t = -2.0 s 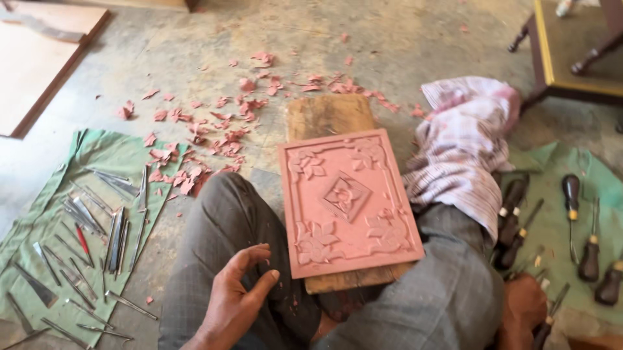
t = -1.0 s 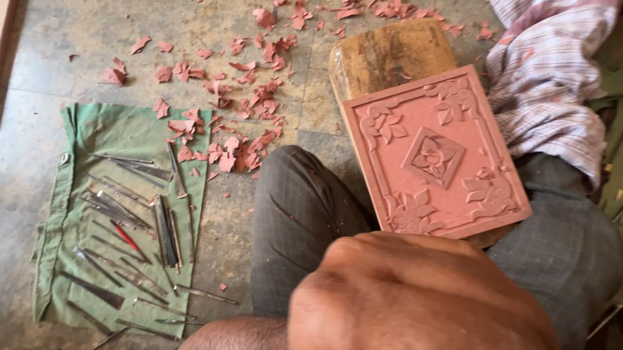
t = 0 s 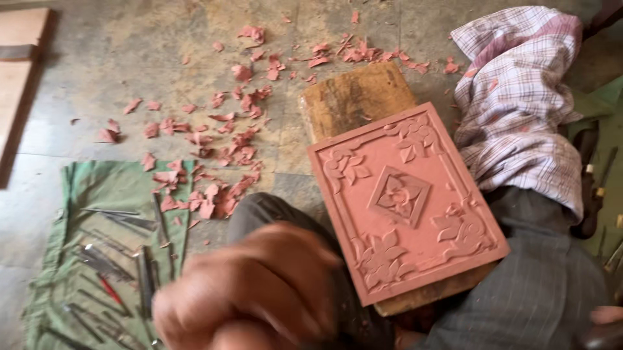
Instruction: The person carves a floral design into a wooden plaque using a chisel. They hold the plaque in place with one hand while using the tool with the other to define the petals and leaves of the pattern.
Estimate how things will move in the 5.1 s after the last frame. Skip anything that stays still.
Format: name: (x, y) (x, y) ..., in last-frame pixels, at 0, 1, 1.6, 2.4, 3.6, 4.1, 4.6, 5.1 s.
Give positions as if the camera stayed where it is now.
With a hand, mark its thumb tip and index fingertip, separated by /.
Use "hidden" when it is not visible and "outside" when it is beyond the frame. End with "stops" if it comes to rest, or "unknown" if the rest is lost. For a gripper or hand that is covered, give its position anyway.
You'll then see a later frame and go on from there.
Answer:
chisel with dark handle and brass ferrule: hidden (396, 260) (486, 220) (493, 186) (491, 185) (470, 175) (490, 187) (502, 183)
left hand: (308, 308)/(325, 325) (347, 170)/(357, 192) (406, 159)/(372, 125) (453, 148)/(363, 104) (450, 143)/(363, 101) (446, 139)/(363, 104) (451, 146)/(364, 102) (451, 146)/(364, 102)
right hand: (535, 288)/(547, 261) (422, 291)/(421, 287) (484, 244)/(503, 235) (511, 207)/(516, 189) (509, 205)/(510, 193) (475, 195)/(480, 180) (510, 207)/(512, 191) (528, 202)/(524, 188)

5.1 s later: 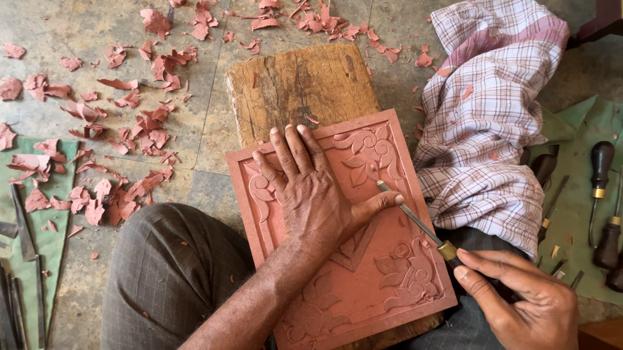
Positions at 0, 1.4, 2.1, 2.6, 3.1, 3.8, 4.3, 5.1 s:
chisel with dark handle and brass ferrule: (443, 247) (448, 248) (431, 250) (414, 252) (413, 250) (419, 248) (418, 243) (461, 235)
left hand: (397, 203)/(298, 131) (398, 201)/(300, 129) (393, 194)/(302, 130) (390, 189)/(303, 129) (389, 186)/(302, 129) (391, 190)/(302, 129) (390, 188)/(300, 131) (377, 169)/(301, 128)
right hand: (466, 275)/(465, 258) (471, 275)/(471, 258) (448, 276)/(448, 264) (421, 276)/(429, 262) (420, 274)/(427, 262) (427, 271)/(436, 255) (424, 264)/(434, 251) (466, 254)/(475, 243)

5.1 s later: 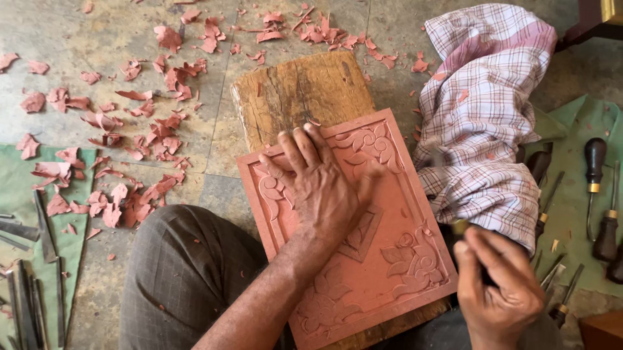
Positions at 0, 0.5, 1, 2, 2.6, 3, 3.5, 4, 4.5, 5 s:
chisel with dark handle and brass ferrule: (458, 224) (435, 231) (449, 223) (421, 236) (419, 233) (424, 227) (445, 233) (428, 237) (407, 242) (407, 239)
left hand: (378, 164)/(305, 127) (400, 194)/(310, 123) (399, 190)/(314, 122) (394, 186)/(317, 123) (391, 180)/(318, 123) (396, 175)/(320, 123) (383, 160)/(315, 122) (400, 191)/(318, 120) (395, 187)/(321, 120) (392, 186)/(322, 119)
right hand: (464, 241)/(473, 230) (453, 252)/(454, 240) (471, 244)/(471, 233) (434, 259)/(437, 249) (425, 254)/(434, 242) (432, 248)/(437, 238) (455, 255)/(464, 243) (440, 257)/(445, 245) (412, 264)/(419, 251) (411, 259)/(421, 247)

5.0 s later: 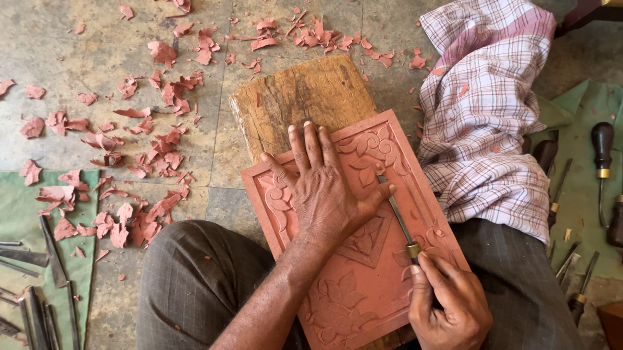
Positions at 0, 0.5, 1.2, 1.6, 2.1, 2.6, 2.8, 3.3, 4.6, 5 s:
chisel with dark handle and brass ferrule: (411, 245) (410, 244) (405, 243) (397, 243) (415, 227) (421, 243) (424, 244) (426, 240) (412, 231) (441, 234)
left hand: (392, 191)/(316, 128) (391, 187)/(316, 128) (389, 185)/(315, 126) (384, 179)/(317, 127) (353, 161)/(316, 128) (403, 197)/(303, 129) (401, 196)/(304, 129) (399, 194)/(305, 130) (390, 178)/(304, 130) (366, 170)/(302, 128)
right hand: (416, 265)/(425, 252) (415, 260)/(422, 251) (410, 263)/(418, 252) (402, 262)/(409, 252) (415, 253)/(425, 241) (427, 263)/(434, 253) (430, 264)/(438, 251) (434, 259)/(439, 246) (417, 251)/(420, 240) (430, 269)/(442, 239)

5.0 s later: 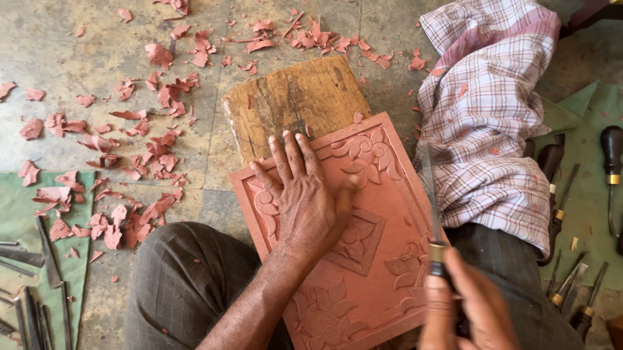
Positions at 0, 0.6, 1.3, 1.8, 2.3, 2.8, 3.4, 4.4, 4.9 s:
chisel with dark handle and brass ferrule: (436, 247) (431, 245) (430, 242) (402, 253) (380, 255) (372, 245) (388, 257) (373, 248) (383, 254)
left hand: (360, 178)/(294, 135) (388, 201)/(290, 135) (383, 196)/(293, 134) (379, 192)/(295, 136) (374, 184)/(295, 136) (369, 179)/(295, 138) (377, 193)/(295, 137) (371, 184)/(296, 137) (362, 178)/(297, 137)
right hand: (424, 284)/(437, 252) (452, 269)/(448, 256) (450, 267)/(445, 254) (410, 277)/(409, 265) (380, 277)/(388, 266) (371, 267)/(379, 254) (393, 280)/(396, 263) (372, 270)/(378, 256) (387, 279)/(392, 260)

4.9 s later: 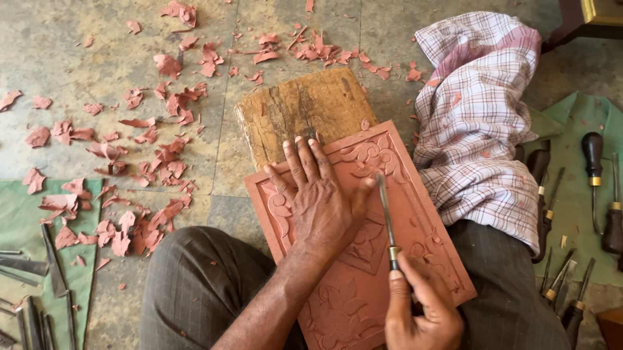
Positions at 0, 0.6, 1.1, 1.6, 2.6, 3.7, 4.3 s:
chisel with dark handle and brass ferrule: (393, 248) (388, 240) (398, 240) (394, 248) (408, 253) (408, 249) (398, 236)
left hand: (371, 178)/(308, 141) (381, 182)/(306, 141) (363, 175)/(307, 139) (388, 195)/(309, 141) (391, 206)/(297, 148) (388, 205)/(297, 148) (384, 193)/(295, 144)
right hand: (398, 271)/(402, 253) (389, 263)/(390, 247) (398, 264)/(402, 243) (396, 268)/(399, 250) (417, 274)/(419, 255) (414, 267)/(415, 252) (402, 256)/(403, 240)

